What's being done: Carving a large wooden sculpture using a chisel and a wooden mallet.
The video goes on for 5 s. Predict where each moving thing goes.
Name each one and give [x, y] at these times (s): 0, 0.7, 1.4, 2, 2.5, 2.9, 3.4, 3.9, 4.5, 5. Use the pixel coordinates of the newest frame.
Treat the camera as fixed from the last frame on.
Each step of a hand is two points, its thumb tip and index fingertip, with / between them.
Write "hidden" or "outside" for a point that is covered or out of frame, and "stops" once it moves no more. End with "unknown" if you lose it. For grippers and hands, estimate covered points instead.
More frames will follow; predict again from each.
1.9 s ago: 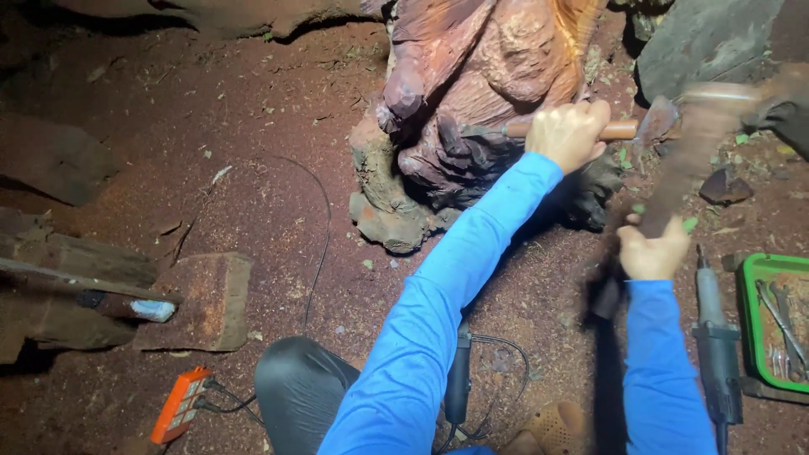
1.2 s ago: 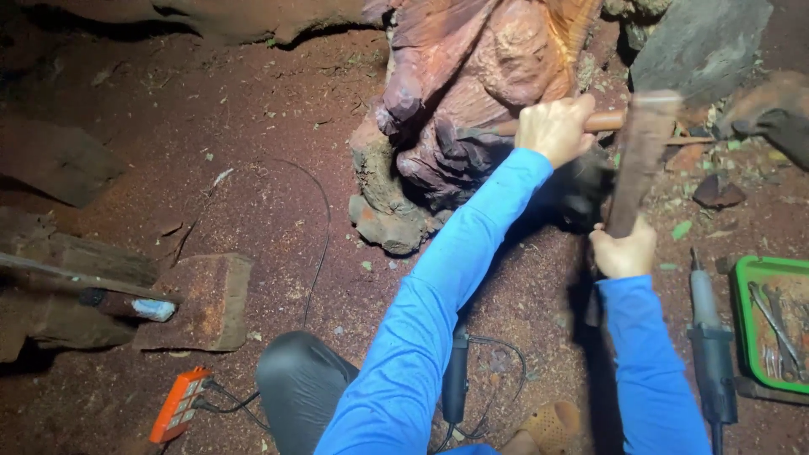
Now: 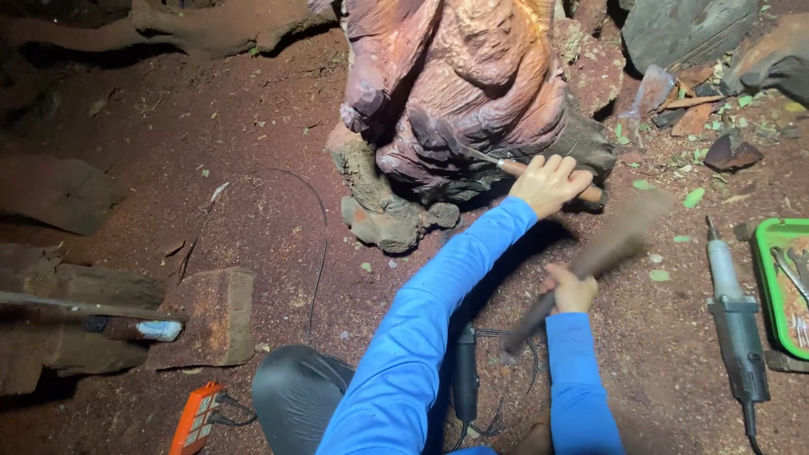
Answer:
wooden-handled chisel: [531, 174] [531, 182] [529, 208] [507, 186] [500, 186] [500, 182] [507, 180] [509, 177] [508, 175] [505, 168]
wooden club mallet: [585, 272] [605, 289] [550, 283] [520, 288] [528, 287] [524, 274] [525, 273] [555, 280] [546, 278] [565, 272]
left hand: [575, 170]/[572, 176] [578, 184]/[569, 191] [576, 221]/[571, 217] [539, 200]/[534, 205] [540, 200]/[535, 205] [531, 215]/[529, 203] [538, 215]/[536, 192] [544, 190]/[540, 189] [544, 187]/[541, 187] [543, 181]/[540, 181]
right hand: [552, 265]/[563, 269] [572, 272]/[593, 281] [516, 285]/[527, 278] [498, 279]/[504, 281] [504, 277]/[510, 279] [500, 275]/[506, 283] [497, 269]/[515, 271] [520, 263]/[539, 273] [514, 259]/[533, 269] [534, 258]/[548, 266]

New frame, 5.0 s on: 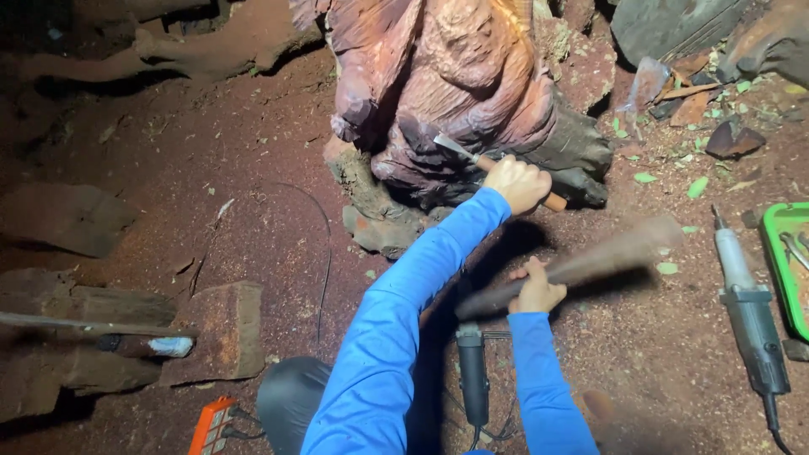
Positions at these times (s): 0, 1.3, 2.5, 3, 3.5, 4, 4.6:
wooden-handled chisel: [501, 171] [501, 155] [524, 149] [517, 135] [516, 149] [505, 125] [503, 181]
wooden club mallet: [566, 272] [579, 253] [659, 262] [644, 193] [696, 210] [694, 155] [631, 214]
left hand: [539, 182]/[536, 182] [536, 182]/[534, 162] [564, 161]/[558, 142] [556, 141]/[552, 128] [558, 136]/[554, 134] [537, 119]/[535, 111] [547, 176]/[546, 178]
right hand: [535, 259]/[549, 266] [536, 261]/[547, 252] [597, 249]/[603, 241] [610, 226]/[631, 208] [630, 232]/[636, 230] [637, 195]/[658, 169] [594, 247]/[621, 234]

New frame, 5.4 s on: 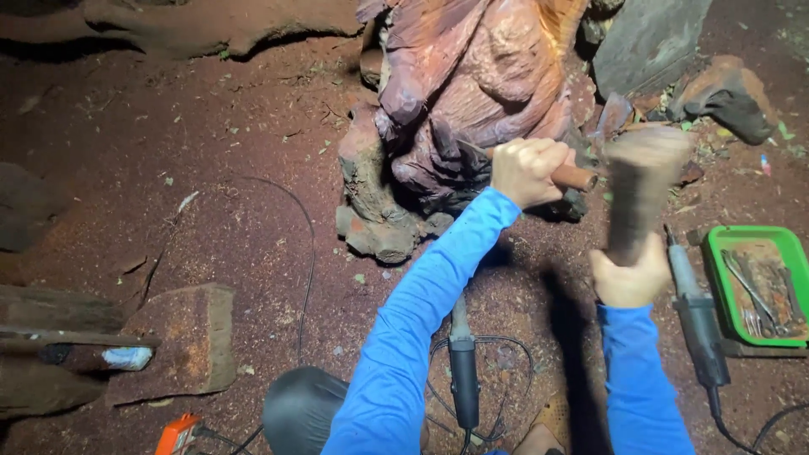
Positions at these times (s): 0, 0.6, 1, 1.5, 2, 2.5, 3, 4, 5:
wooden-handled chisel: [528, 163] [519, 249] [469, 311] outside [564, 248] [583, 112] [585, 105] [587, 106] [562, 115]
wooden club mallet: [632, 221] [578, 290] [537, 317] [540, 329] [617, 260] [722, 177] [687, 168] [680, 142] [632, 182]
left hand: [561, 162]/[559, 158] [528, 265]/[532, 248] [507, 316]/[515, 320] outside [610, 266]/[634, 246] [611, 101]/[620, 95] [614, 90]/[628, 82] [613, 93]/[629, 83] [594, 97]/[610, 80]
right hand: [602, 251]/[623, 237] [552, 295]/[565, 292] [526, 304]/[535, 308] [530, 319]/[526, 322] [584, 261]/[599, 257] [695, 184]/[702, 173] [653, 169]/[656, 166] [661, 164]/[670, 155] [612, 195]/[624, 182]

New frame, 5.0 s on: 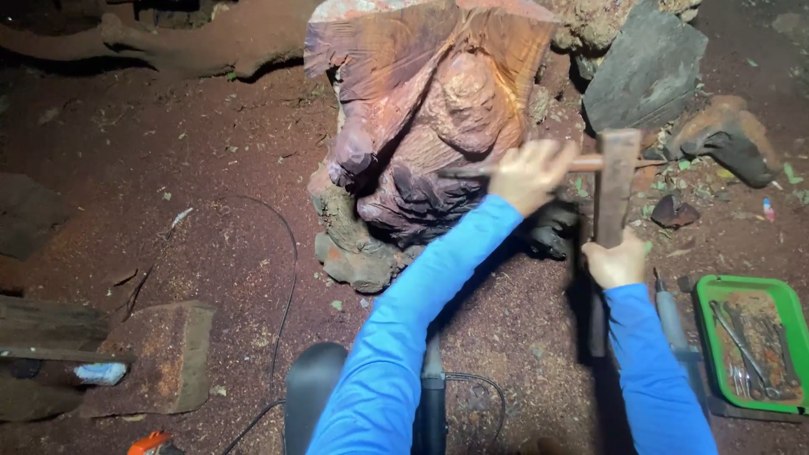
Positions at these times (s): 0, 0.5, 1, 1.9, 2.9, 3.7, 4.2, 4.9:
wooden-handled chisel: [525, 168] [538, 169] [528, 237] [471, 300] [482, 229] [482, 237] [466, 244] [462, 244]
wooden club mallet: [609, 234] [669, 218] [598, 255] [551, 331] [552, 283] [589, 322] [519, 318] [519, 318]
left hand: [557, 153]/[574, 136] [562, 158]/[593, 149] [559, 227]/[577, 217] [498, 305]/[497, 294] [524, 229]/[518, 230] [527, 240]/[514, 239] [496, 258]/[492, 247] [491, 270]/[488, 252]
right hand: [587, 246]/[601, 233] [620, 218]/[647, 218] [577, 264]/[588, 254] [532, 331]/[539, 327] [532, 312]/[536, 303] [532, 317]/[558, 323] [482, 338]/[485, 342] [471, 341]/[476, 347]

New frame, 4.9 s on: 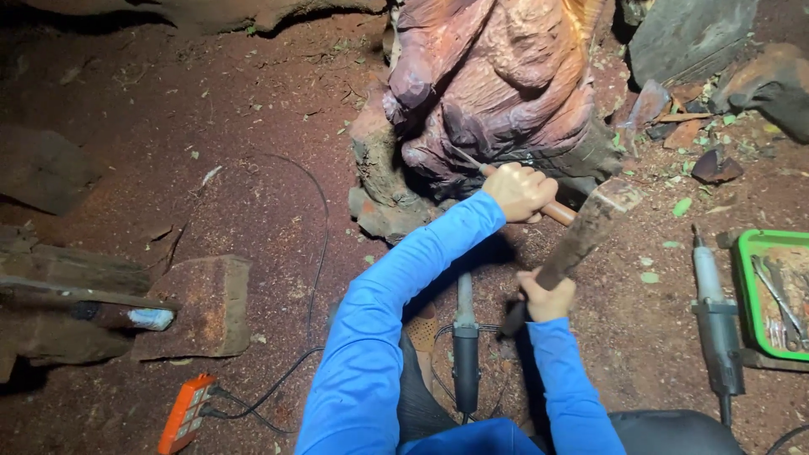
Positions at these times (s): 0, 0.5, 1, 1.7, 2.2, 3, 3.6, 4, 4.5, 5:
wooden-handled chisel: [513, 185] [502, 188] [501, 200] [506, 186] [501, 188] [492, 189] [484, 186] [486, 188] [479, 198] [500, 188]
wooden club mallet: [569, 255] [575, 268] [569, 260] [603, 299] [585, 268] [633, 329] [583, 277] [543, 254] [583, 273] [608, 281]
left hand: [542, 210]/[541, 191] [541, 207]/[530, 193] [533, 233]/[529, 204] [538, 211]/[535, 193] [535, 202]/[527, 194] [535, 202]/[514, 200] [523, 184]/[505, 194] [524, 190]/[504, 195] [522, 191]/[499, 206] [542, 185]/[521, 193]
right hand: [519, 279]/[525, 284] [508, 280]/[517, 283] [513, 282]/[520, 288] [530, 263]/[541, 273] [519, 274]/[529, 283] [548, 281]/[580, 285] [512, 275]/[526, 283] [503, 282]/[522, 283] [521, 278]/[536, 286] [537, 283]/[553, 293]

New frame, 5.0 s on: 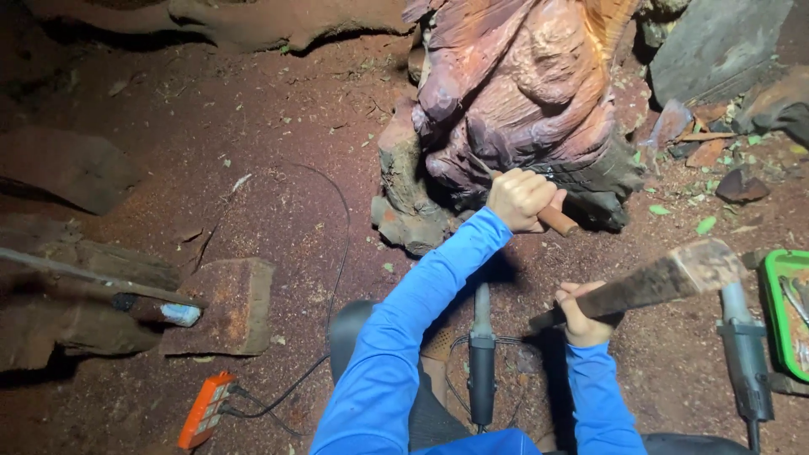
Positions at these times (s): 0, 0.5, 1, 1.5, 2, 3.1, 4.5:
wooden-handled chisel: [521, 195] [512, 195] [377, 192] [389, 180] [417, 200] [407, 196] [493, 210]
wooden club mallet: [628, 291] [569, 259] [578, 271] [498, 304] [420, 341] [421, 340] [595, 301]
left hand: [561, 193]/[541, 200] [544, 187]/[529, 197] [366, 175]/[376, 200] [390, 168]/[375, 175] [424, 196]/[424, 187] [407, 191]/[408, 180] [514, 232]/[509, 228]
right hand: [556, 291]/[572, 301] [533, 289]/[551, 291] [535, 294]/[547, 294] [484, 337]/[503, 316] [453, 347]/[433, 313] [444, 377]/[440, 321] [605, 281]/[611, 263]

